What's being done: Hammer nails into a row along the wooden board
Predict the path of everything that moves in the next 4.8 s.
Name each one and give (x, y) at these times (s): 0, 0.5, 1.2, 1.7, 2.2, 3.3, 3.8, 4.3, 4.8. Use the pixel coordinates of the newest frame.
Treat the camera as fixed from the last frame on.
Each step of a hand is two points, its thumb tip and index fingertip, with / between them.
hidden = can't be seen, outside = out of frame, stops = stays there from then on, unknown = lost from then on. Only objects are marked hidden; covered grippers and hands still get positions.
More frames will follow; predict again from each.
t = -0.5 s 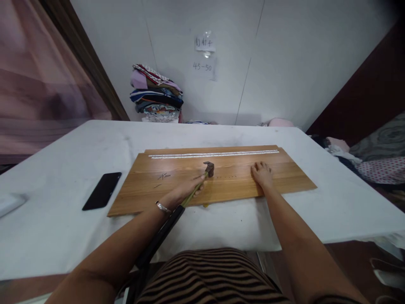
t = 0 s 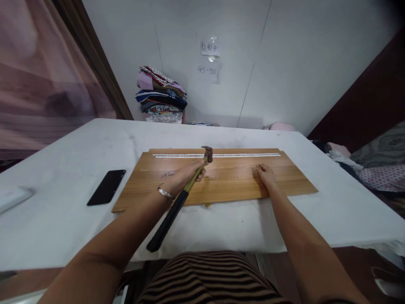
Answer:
claw hammer with yellow and black handle: (185, 193) (234, 188) (236, 215) stops
left hand: (207, 157)/(207, 164) (230, 157)/(227, 162) (195, 181)/(198, 178) stops
right hand: (255, 167)/(254, 164) (221, 171)/(222, 174) (218, 192)/(224, 194) stops

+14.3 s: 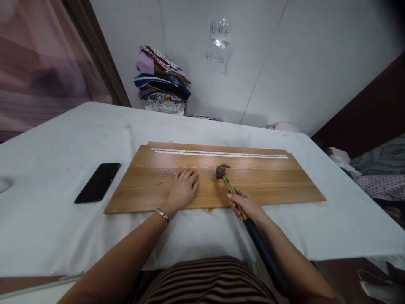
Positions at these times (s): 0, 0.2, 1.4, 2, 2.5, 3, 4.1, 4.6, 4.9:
claw hammer with yellow and black handle: (246, 219) (246, 218) (245, 219) (245, 219) (245, 219) (245, 219) (225, 188) (169, 204) (175, 213)
left hand: (197, 182)/(200, 177) (197, 182)/(199, 177) (197, 182)/(200, 176) (197, 181)/(199, 176) (197, 181)/(199, 176) (197, 181)/(199, 176) (213, 155)/(215, 164) (197, 165)/(195, 173) (202, 178)/(200, 189)
right hand: (225, 195)/(231, 197) (225, 194)/(231, 197) (224, 195)/(230, 197) (225, 195)/(231, 197) (224, 195)/(230, 197) (224, 195)/(230, 196) (215, 159)/(215, 165) (236, 171)/(232, 164) (258, 169)/(258, 165)

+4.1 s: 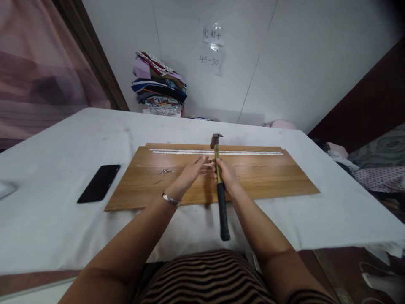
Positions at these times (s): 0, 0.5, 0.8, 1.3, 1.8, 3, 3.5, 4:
claw hammer with yellow and black handle: (220, 183) (167, 200) (173, 209) (178, 209) (179, 207) stops
left hand: (207, 153)/(210, 161) (192, 162)/(191, 171) (198, 175)/(197, 186) (202, 180)/(198, 191) (201, 177)/(199, 188) stops
right hand: (210, 156)/(210, 162) (231, 168)/(228, 162) (253, 165)/(254, 162) stops

